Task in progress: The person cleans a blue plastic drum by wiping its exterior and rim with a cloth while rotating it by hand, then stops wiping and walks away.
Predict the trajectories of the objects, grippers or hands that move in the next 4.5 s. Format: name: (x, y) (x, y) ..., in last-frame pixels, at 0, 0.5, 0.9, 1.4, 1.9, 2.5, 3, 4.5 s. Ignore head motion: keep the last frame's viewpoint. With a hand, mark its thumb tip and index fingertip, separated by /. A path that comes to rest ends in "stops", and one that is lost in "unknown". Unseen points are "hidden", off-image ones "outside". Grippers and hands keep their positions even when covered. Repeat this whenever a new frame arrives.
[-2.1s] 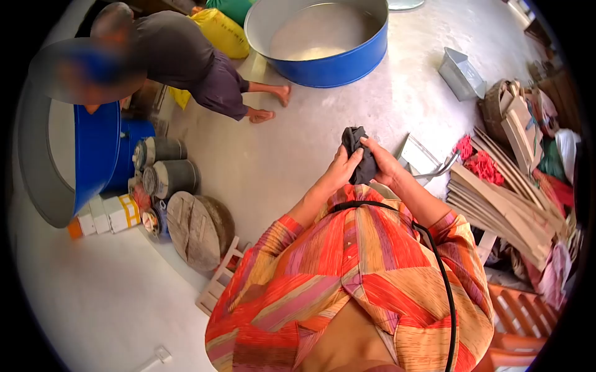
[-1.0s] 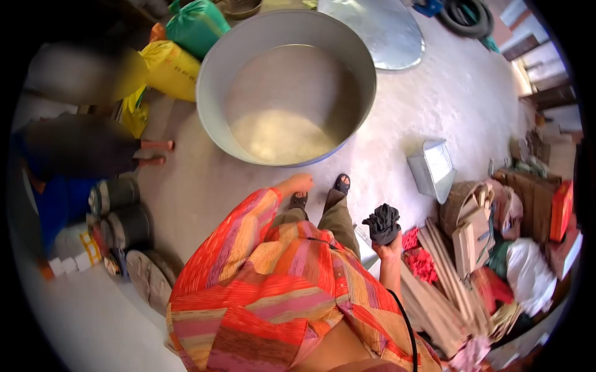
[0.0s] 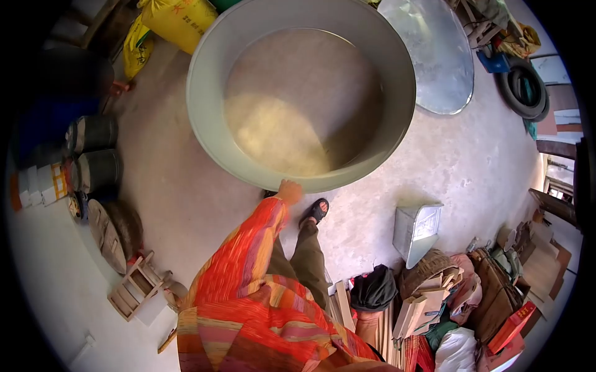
large blue open-ended drum: (301, 91) (302, 94) (300, 76) (297, 65) (272, 95) (260, 99) (252, 113) (238, 138)
black cloth: (373, 288) (351, 282) (347, 275) (337, 274) (294, 301) (276, 298) (198, 84) outside
left hand: (296, 194)/(296, 189) (292, 192)/(292, 193) (287, 176)/(285, 173) outside outside outside outside (93, 32)/(85, 48)
right hand: (390, 282)/(381, 268) (374, 281)/(356, 266) (349, 274)/(351, 258) (349, 265)/(343, 253) (323, 273)/(309, 292) (288, 281)/(282, 278) (168, 78)/outside outside

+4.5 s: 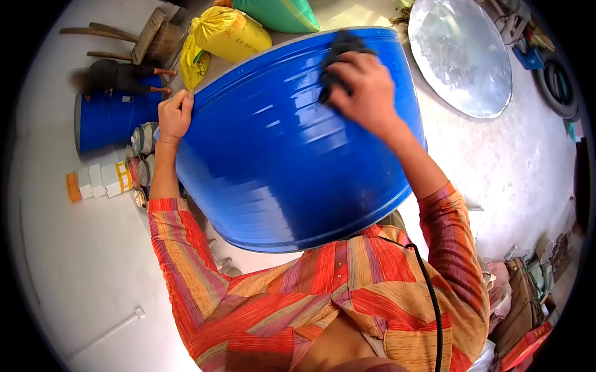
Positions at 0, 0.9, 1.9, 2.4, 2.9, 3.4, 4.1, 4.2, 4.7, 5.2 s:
large blue open-ended drum: (303, 149) (266, 158) (252, 177) (246, 171) (229, 179) (239, 176) (249, 176) (239, 184) (227, 181) (231, 181)
black cloth: (341, 60) (285, 54) (235, 77) (230, 79) (182, 128) (204, 102) (193, 150) (193, 162) (221, 204) (188, 159)
left hand: (193, 95)/(187, 104) (177, 122)/(176, 130) (188, 118)/(189, 118) (172, 128)/(177, 126) (170, 128)/(175, 127) (166, 125)/(169, 123) (168, 148)/(160, 139) (172, 153)/(160, 143) (212, 186)/(200, 173) (206, 169)/(180, 154)
right hand: (336, 84)/(336, 69) (283, 59)/(276, 42) (219, 73)/(223, 59) (231, 82)/(217, 68) (196, 138)/(184, 128) (206, 110)/(196, 92) (198, 92)/(215, 85) (187, 104)/(205, 91) (207, 84)/(232, 80) (197, 80)/(217, 72)

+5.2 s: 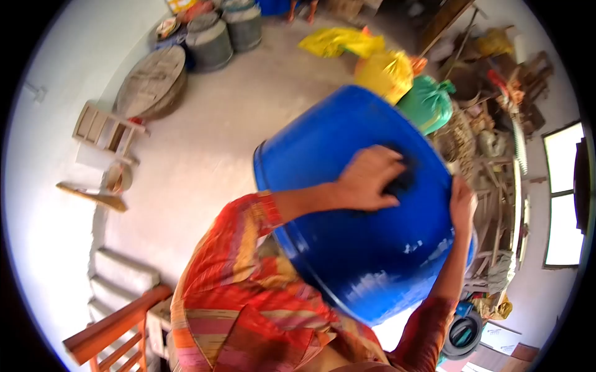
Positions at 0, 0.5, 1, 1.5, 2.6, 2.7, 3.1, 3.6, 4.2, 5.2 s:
large blue open-ended drum: (368, 214) (373, 202) (369, 203) (382, 202) (365, 214) (365, 214) (360, 213) (361, 226) (357, 224) (355, 241)
black cloth: (399, 177) (362, 104) (418, 208) (407, 168) (346, 174) (317, 154) (359, 257) (293, 198) (282, 203) (311, 270)
left hand: (394, 201)/(402, 168) (364, 95)/(359, 93) (433, 198)/(439, 195) (403, 178)/(412, 166) (342, 164)/(345, 154) (310, 161)/(309, 159) (333, 266)/(341, 259) (295, 192)/(295, 185) (283, 208)/(284, 198) (302, 262)/(305, 249)
right hand: (457, 178)/(455, 184) (464, 186)/(463, 202) (476, 210)/(471, 224) (465, 179)/(463, 190) (469, 220)/(473, 223) (471, 218)/(474, 222) (481, 235)/(485, 237) (487, 228)/(491, 233) (478, 185)/(480, 186) (432, 142)/(441, 154)

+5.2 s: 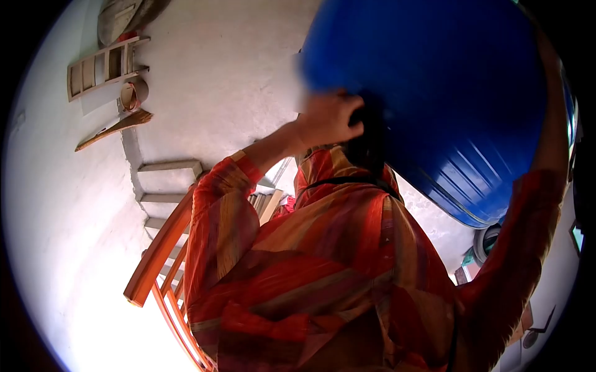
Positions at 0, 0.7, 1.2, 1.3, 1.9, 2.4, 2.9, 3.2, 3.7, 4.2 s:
large blue open-ended drum: (433, 93) (433, 90) (448, 96) (461, 85) (486, 104) (481, 116) (469, 88) (478, 93) (483, 110) (481, 102)
black cloth: (368, 130) (430, 164) (378, 86) (436, 103) (515, 39) (398, 106) (523, 185) (530, 177) (449, 168) (515, 201)
left hand: (354, 119)/(358, 98) (414, 178)/(435, 162) (369, 98)/(388, 77) (435, 105)/(469, 84) unknown

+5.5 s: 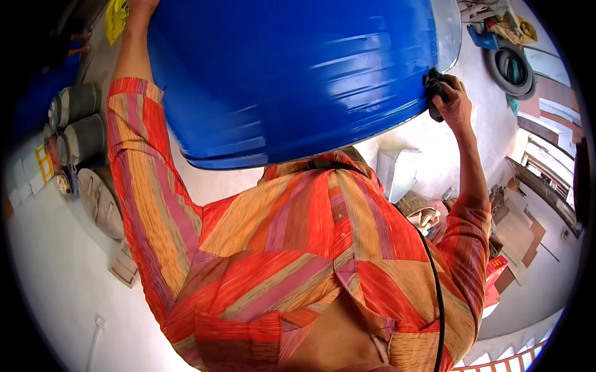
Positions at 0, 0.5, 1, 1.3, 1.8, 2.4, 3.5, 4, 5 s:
large blue open-ended drum: (293, 74) (304, 63) (316, 50) (324, 42) (319, 45) (326, 35) (287, 44) (306, 41) (289, 68)
black cloth: (435, 91) (399, 90) (341, 94) (294, 102) (263, 49) (262, 73) outside (237, 59) (261, 128)

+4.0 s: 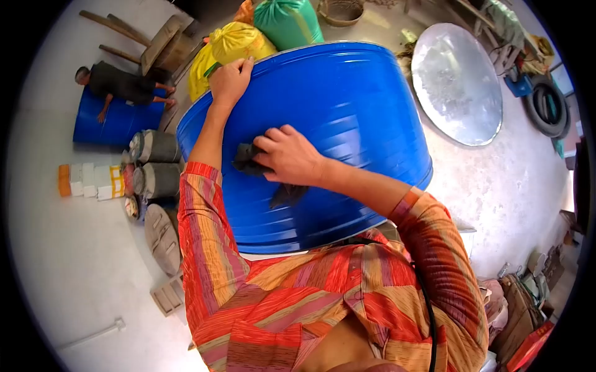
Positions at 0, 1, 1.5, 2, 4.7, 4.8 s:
large blue open-ended drum: (312, 149) (301, 170) (305, 173) (297, 179) hidden (289, 173)
black cloth: (261, 166) (283, 211) (319, 197) (388, 208) hidden (382, 211)
left hand: (251, 58)/(246, 69) (248, 41)/(251, 42) (228, 52)/(225, 54) (215, 57)/(211, 58) unknown
right hand: (268, 169)/(267, 157) (292, 232)/(290, 220) (328, 218)/(328, 206) (384, 219)/(385, 206) unknown

